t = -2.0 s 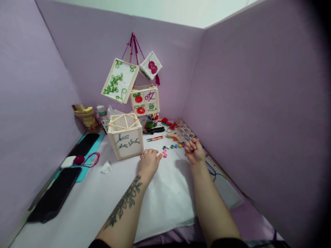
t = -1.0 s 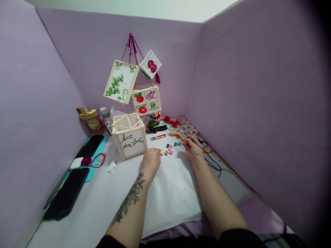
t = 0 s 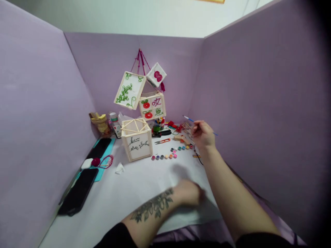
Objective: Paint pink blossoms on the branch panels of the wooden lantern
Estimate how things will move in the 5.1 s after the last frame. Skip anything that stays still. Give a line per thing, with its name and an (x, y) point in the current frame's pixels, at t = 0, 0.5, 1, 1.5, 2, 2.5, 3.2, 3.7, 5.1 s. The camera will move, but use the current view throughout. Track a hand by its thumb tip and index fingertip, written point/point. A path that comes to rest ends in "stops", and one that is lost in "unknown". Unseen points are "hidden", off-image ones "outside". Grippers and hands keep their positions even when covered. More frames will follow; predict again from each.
blue paintbrush: (200, 125) (200, 137) (187, 144) (190, 143) (191, 147) (188, 147) (187, 147) (189, 145) (189, 144)
left hand: (200, 202)/(202, 200) outside (123, 154)/(119, 148) (130, 159)/(127, 158) (133, 160)/(130, 161) stops
right hand: (198, 122)/(196, 125) (203, 126)/(188, 133) (181, 143)/(180, 144) (181, 146)/(183, 147) (181, 148)/(181, 147) (180, 150)/(179, 151) (178, 151)/(177, 151) (180, 150)/(179, 150) (180, 148)/(182, 149)

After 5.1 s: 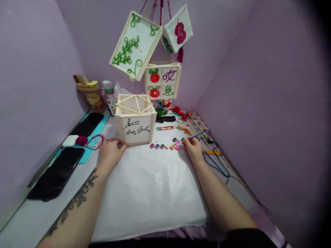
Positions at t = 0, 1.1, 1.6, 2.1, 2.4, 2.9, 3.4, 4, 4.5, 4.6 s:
blue paintbrush: (195, 136) (194, 155) (179, 152) (173, 155) (173, 157) (175, 157) (180, 157) stops
small crumpled white tissue: hidden (137, 161) (157, 172) (160, 177) (159, 181) (163, 181) (159, 186) (158, 175) stops
left hand: (126, 144)/(122, 145) (135, 161)/(134, 161) (161, 172)/(160, 168) (162, 175)/(162, 170) (162, 180)/(157, 171) (162, 180)/(161, 173) (161, 185)/(159, 175) (163, 176)/(163, 169) stops
right hand: (184, 138)/(185, 140) (183, 154)/(178, 153) (175, 157)/(171, 159) (169, 158)/(167, 161) (171, 157)/(168, 160) (174, 160)/(170, 162) (180, 159)/(176, 161) (180, 160)/(176, 162) (177, 162)/(174, 165) (176, 163)/(174, 165)

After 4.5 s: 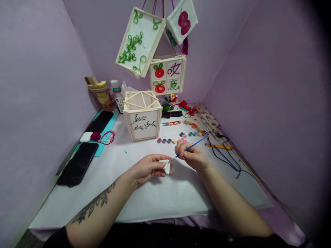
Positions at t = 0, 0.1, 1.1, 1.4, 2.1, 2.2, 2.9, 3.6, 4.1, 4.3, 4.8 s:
blue paintbrush: (188, 149) (188, 149) (188, 148) (187, 149) (193, 149) (194, 148) (212, 131) (204, 132) stops
small crumpled white tissue: (166, 167) (166, 167) (164, 163) (165, 165) (166, 165) (166, 164) (119, 139) hidden hidden hidden hidden
left hand: (168, 165)/(171, 160) (169, 165)/(171, 160) (171, 173)/(166, 158) (173, 174)/(166, 158) (173, 173)/(167, 161) (172, 171)/(166, 160) (126, 143)/(123, 138) (130, 138)/(127, 132) (130, 137)/(130, 136) stops
right hand: (184, 154)/(181, 157) (183, 154)/(180, 157) (181, 153)/(178, 157) (179, 155)/(177, 159) (186, 154)/(184, 159) (189, 153)/(186, 158) (205, 129)/(202, 133) (191, 135)/(190, 134) (188, 136)/(187, 136) stops

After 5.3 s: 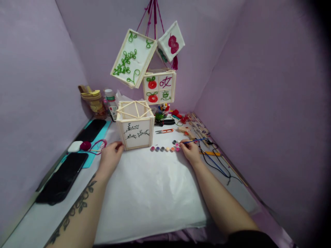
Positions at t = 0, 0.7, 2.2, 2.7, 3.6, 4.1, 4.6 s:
wooden lantern with branch panels: (136, 126) (136, 126) (136, 126) (136, 126) (128, 126) (130, 127) (131, 130)
blue paintbrush: (193, 141) (193, 141) (201, 140) (194, 138) (153, 147) (165, 142) (157, 147)
strip of small paint pots: (162, 149) (162, 149) (162, 149) (162, 149) (169, 150) (178, 148) (171, 148)
left hand: (123, 146)/(123, 144) (122, 145)/(123, 144) (124, 147)/(124, 146) (125, 146)/(124, 145) (120, 144)/(118, 147) (122, 145)/(120, 147) (122, 144)/(118, 151)
right hand: (181, 144)/(180, 144) (181, 144)/(180, 145) (191, 140)/(190, 141) (178, 132)/(178, 130) (153, 147)/(152, 134) (161, 141)/(160, 133) (150, 141)/(154, 142)

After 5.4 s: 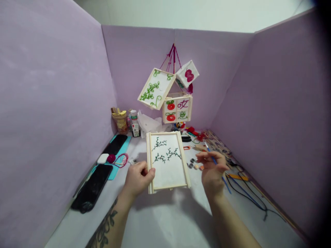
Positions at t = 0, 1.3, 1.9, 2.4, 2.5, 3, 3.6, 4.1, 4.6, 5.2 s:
wooden lantern with branch panels: (168, 161) (171, 166) (171, 173) (180, 177) (181, 179) (177, 176) stops
blue paintbrush: (218, 169) (217, 170) (217, 170) (224, 173) (215, 175) (209, 175) (203, 178) stops
left hand: (152, 168)/(143, 176) (159, 174)/(151, 176) (154, 167)/(149, 171) (164, 170)/(159, 173) (164, 172)/(159, 174) (161, 174)/(157, 173) stops
right hand: (227, 169)/(207, 155) (207, 159)/(202, 156) (204, 161)/(200, 158) (192, 165)/(188, 163) (184, 168)/(179, 167) (182, 170)/(175, 167) (176, 169)/(170, 168) stops

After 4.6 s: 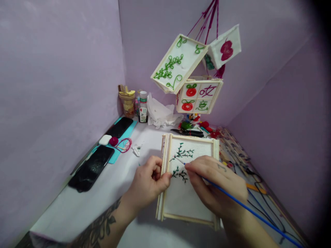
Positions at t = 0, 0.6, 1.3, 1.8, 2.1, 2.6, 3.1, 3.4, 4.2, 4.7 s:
blue paintbrush: (238, 202) (238, 202) (238, 202) (237, 200) (236, 198) (239, 197) (239, 196) (237, 195) (236, 194) (241, 197)

